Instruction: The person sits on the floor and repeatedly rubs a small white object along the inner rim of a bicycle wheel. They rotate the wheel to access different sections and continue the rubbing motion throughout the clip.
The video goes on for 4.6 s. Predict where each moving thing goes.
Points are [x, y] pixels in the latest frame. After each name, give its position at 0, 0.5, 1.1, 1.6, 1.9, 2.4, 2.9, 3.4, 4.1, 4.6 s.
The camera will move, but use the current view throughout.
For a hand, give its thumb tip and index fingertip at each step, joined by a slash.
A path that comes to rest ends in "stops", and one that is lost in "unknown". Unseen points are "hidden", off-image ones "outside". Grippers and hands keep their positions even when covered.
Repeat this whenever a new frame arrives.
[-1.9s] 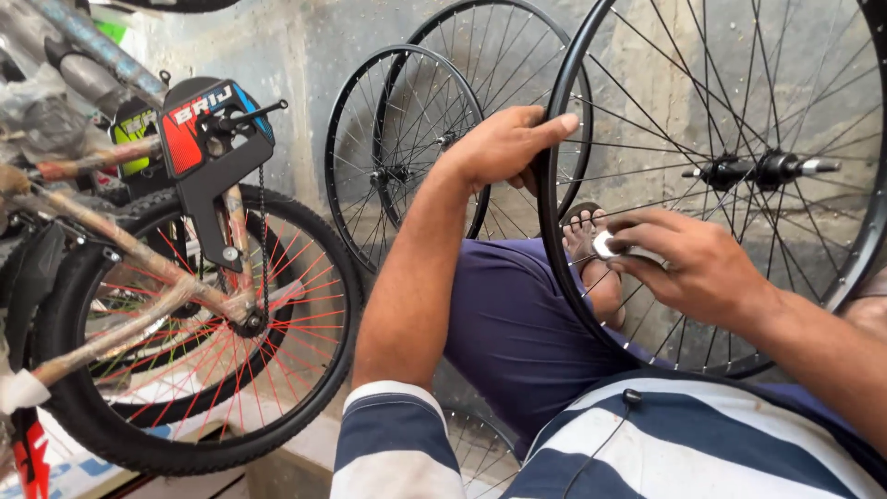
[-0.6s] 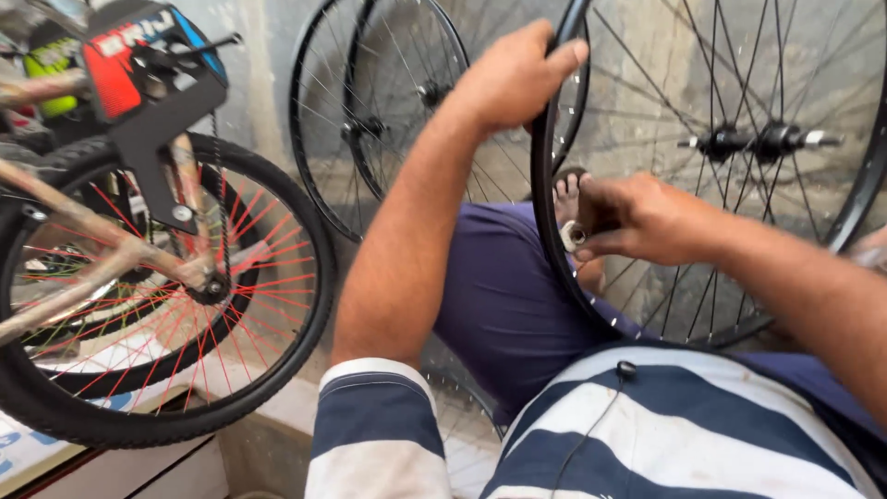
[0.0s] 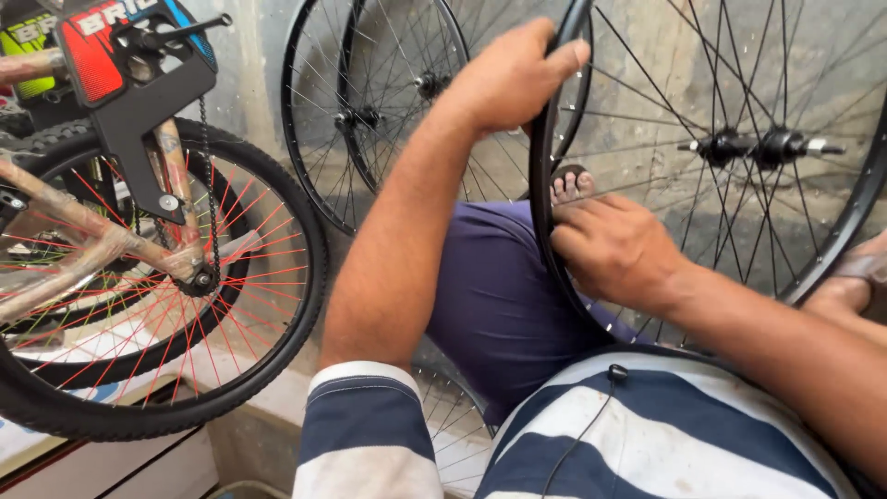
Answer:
small round white spoke wrench: [571, 238] [571, 242] [572, 238] [571, 238] [571, 246] [573, 240] [557, 199] [569, 218] [566, 211] [565, 209]
left hand: [587, 42]/[557, 54] [592, 46]/[560, 58] [590, 37]/[561, 81] [588, 37]/[556, 73] [584, 38]/[556, 73] [609, 7]/outside [574, 37]/[545, 93] [572, 44]/[546, 97] [585, 28]/[547, 52] [585, 28]/[550, 49]
right hand: [576, 250]/[572, 228] [581, 270]/[561, 227] [592, 243]/[573, 219] [576, 256]/[564, 233] [582, 255]/[559, 223] [583, 260]/[575, 237] [577, 222]/[571, 204] [562, 230]/[555, 193] [562, 238]/[555, 196] [570, 229]/[574, 201]

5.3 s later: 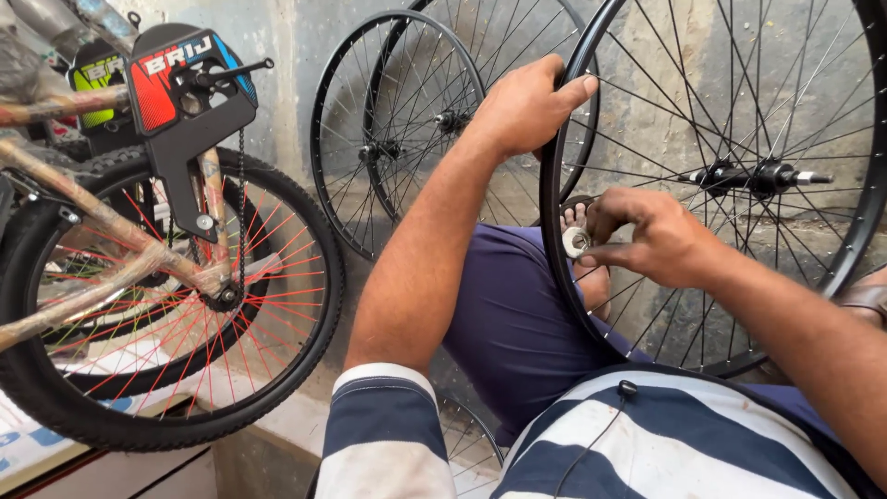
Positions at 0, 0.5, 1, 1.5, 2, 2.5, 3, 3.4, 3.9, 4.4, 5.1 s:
black spoked bicycle wheel: [729, 175] [727, 177] [743, 176] [749, 177] [734, 179] [731, 176] [729, 176] [723, 179] [723, 178] [731, 179] [735, 181]
small round white spoke wrench: [577, 241] [582, 247] [587, 252] [594, 247] [577, 247] [594, 267] [567, 232] [565, 230] [567, 236] [568, 241] [574, 244]
left hand: [591, 81]/[561, 97] [594, 85]/[561, 96] [610, 80]/[576, 83] [617, 88]/[581, 96] [593, 93]/[563, 102] [582, 118]/[560, 104] [584, 71]/[563, 122] [580, 81]/[556, 111] [578, 76]/[556, 113] [590, 69]/[561, 99] [602, 67]/[567, 103]
right hand: [583, 264]/[583, 241] [580, 239]/[584, 224] [584, 256]/[580, 226] [599, 286]/[591, 254] [575, 269]/[557, 237] [603, 268]/[598, 248] [578, 235]/[566, 220] [561, 261]/[550, 220] [563, 231]/[565, 219] [564, 251]/[570, 220] [590, 266]/[573, 230]

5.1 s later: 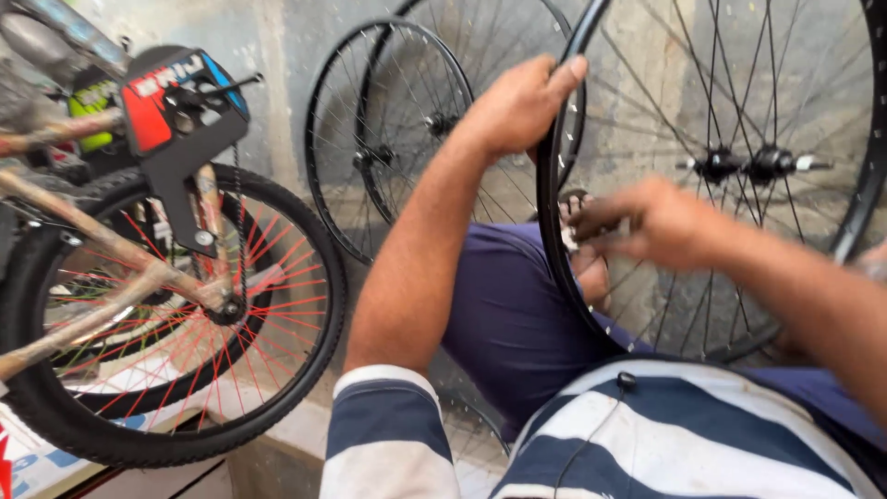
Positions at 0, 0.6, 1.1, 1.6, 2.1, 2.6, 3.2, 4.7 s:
small round white spoke wrench: [572, 237] [584, 244] [580, 242] [587, 217] [564, 224] [561, 221] [568, 226] [574, 229]
left hand: [588, 58]/[556, 97] [602, 47]/[568, 74] [598, 41]/[568, 53] [568, 91]/[550, 123] [566, 69]/[554, 100] [566, 70]/[548, 96] [572, 76]/[554, 107] [585, 73]/[568, 105]
right hand: [590, 258]/[571, 223] [587, 256]/[577, 225] [581, 249]/[578, 216] [597, 243]/[592, 221] [570, 235]/[559, 200] [565, 229]/[551, 204] [572, 233]/[572, 205] [583, 245]/[574, 227]

